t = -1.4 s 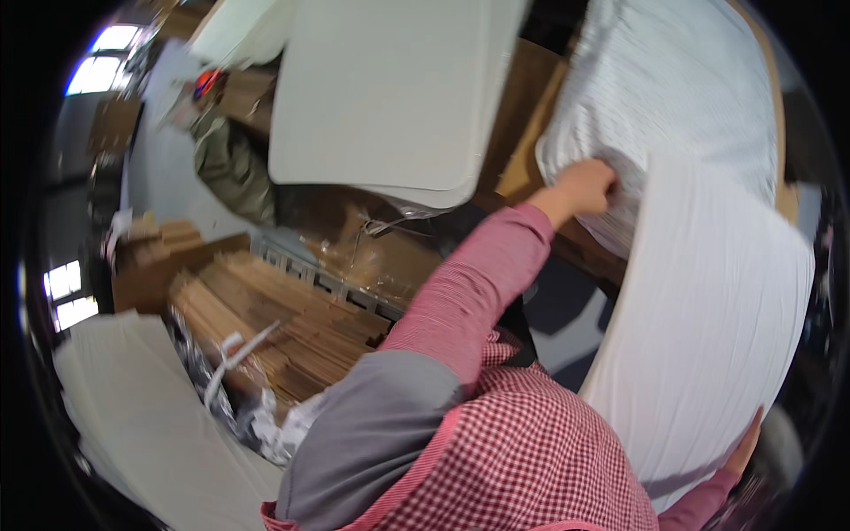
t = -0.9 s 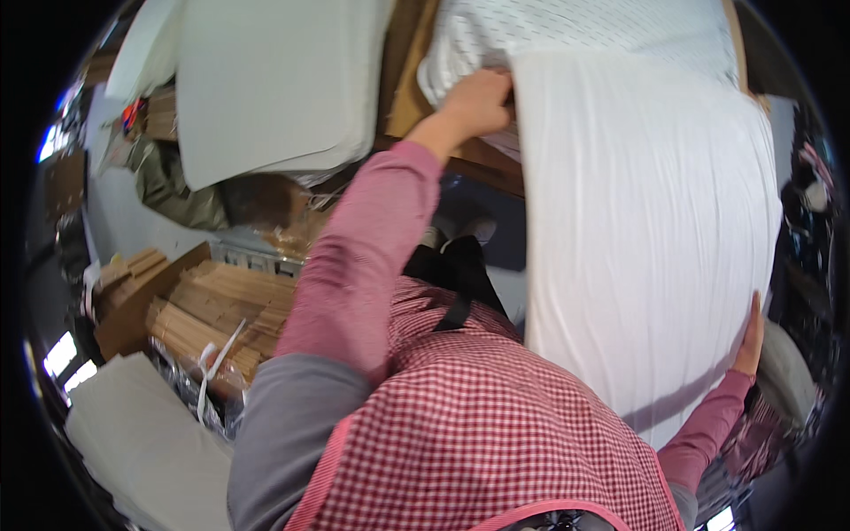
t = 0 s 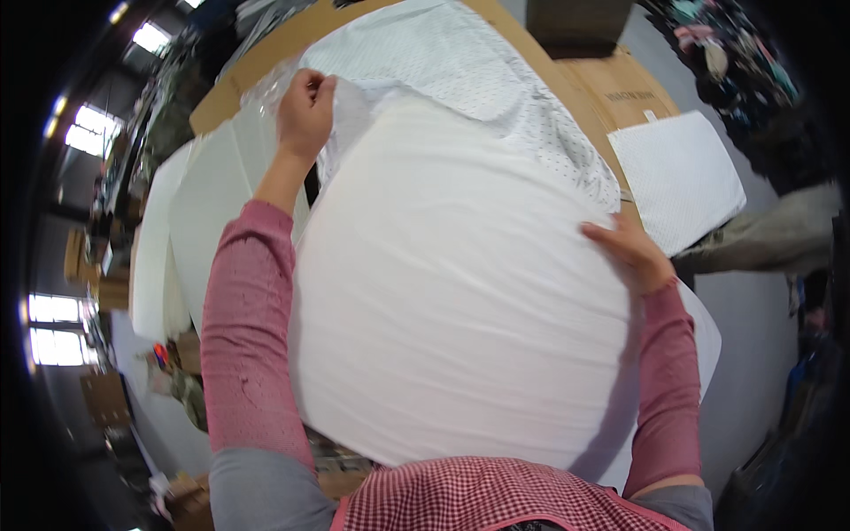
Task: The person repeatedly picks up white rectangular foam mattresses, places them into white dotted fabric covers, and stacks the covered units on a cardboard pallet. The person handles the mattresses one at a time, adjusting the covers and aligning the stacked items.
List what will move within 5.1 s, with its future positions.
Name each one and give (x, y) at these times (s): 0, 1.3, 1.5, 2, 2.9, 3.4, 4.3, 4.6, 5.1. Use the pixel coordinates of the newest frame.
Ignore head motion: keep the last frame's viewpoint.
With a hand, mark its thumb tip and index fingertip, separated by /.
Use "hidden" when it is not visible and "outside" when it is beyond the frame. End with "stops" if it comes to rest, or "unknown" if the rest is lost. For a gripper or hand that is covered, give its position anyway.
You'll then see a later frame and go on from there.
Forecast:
white foam mattress: (471, 292) (594, 286) (617, 293) (614, 324) (707, 330) (514, 156) hidden hidden (402, 369)
white dotted fabric cover: (445, 73) (407, 66) (436, 78) (508, 155) (533, 167) outside (434, 207) (446, 189) (413, 199)
left hand: (338, 77)/(329, 82) (505, 83)/(504, 80) (564, 47)/(547, 55) (383, 229)/(371, 239) (505, 376)/(514, 358) (218, 70)/(247, 64) (339, 344)/(351, 341) (348, 351)/(346, 340) (296, 282)/(304, 280)
right hand: (583, 229)/(584, 225) (639, 136)/(664, 163) (636, 125)/(665, 151) (682, 164)/(673, 167) (748, 144)/(729, 120) unknown

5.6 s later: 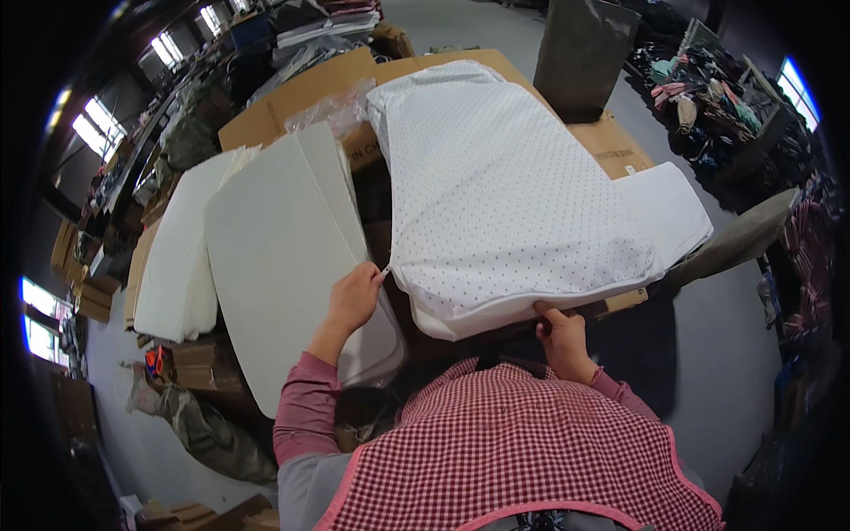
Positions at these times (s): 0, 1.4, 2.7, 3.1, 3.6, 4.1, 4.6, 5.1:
white dotted fabric cover: (511, 212) (503, 209) (432, 194) (441, 180) (449, 170) (607, 102) (672, 170) (664, 192)
left hand: (379, 278)/(374, 280) (443, 310)/(447, 302) (292, 261)/(308, 258) (333, 258)/(340, 253) (329, 273)/(337, 264) (505, 156)/(514, 154) (444, 249)/(437, 245) (414, 285)/(422, 291)
right hand: (541, 305)/(543, 300) (489, 340)/(495, 331) (546, 304)/(548, 306) (528, 311)/(533, 311) (508, 197)/(491, 215) (641, 204)/(641, 200) (675, 220)/(674, 225) (668, 254)/(666, 256)

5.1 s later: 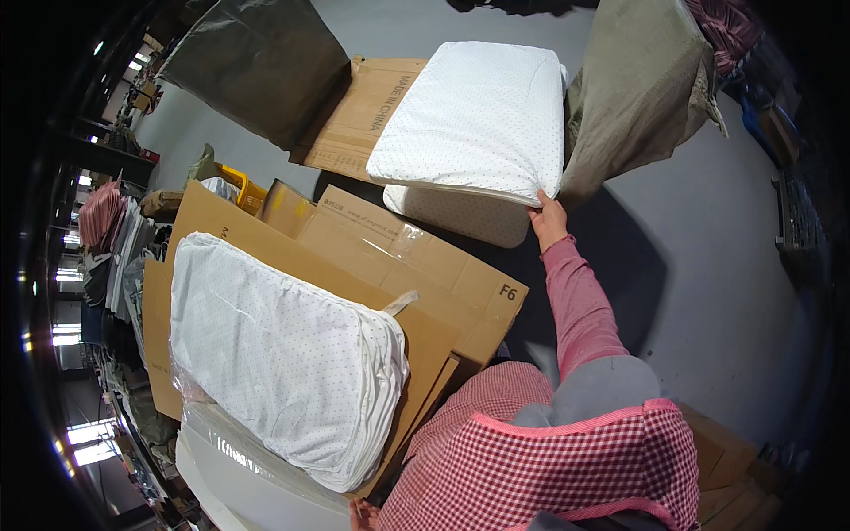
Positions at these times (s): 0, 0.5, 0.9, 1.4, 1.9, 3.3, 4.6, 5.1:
white dotted fabric cover: (478, 122) (468, 118) (466, 111) (286, 169) (234, 428) (109, 389) (276, 376) (305, 336)
left hand: (354, 510)/(361, 506) (356, 503)/(362, 495) (355, 492)/(358, 481) (332, 339)/(251, 318) (223, 498)/(217, 490) outside (423, 424)/(397, 417) (292, 428)/(291, 429)
right hand: (539, 191)/(539, 188) (514, 172)/(513, 173) (492, 139)/(493, 138) (249, 300)/(286, 289) (402, 252)/(398, 263) (191, 211)/(210, 225) (445, 413)/(448, 409) (440, 424)/(444, 430)

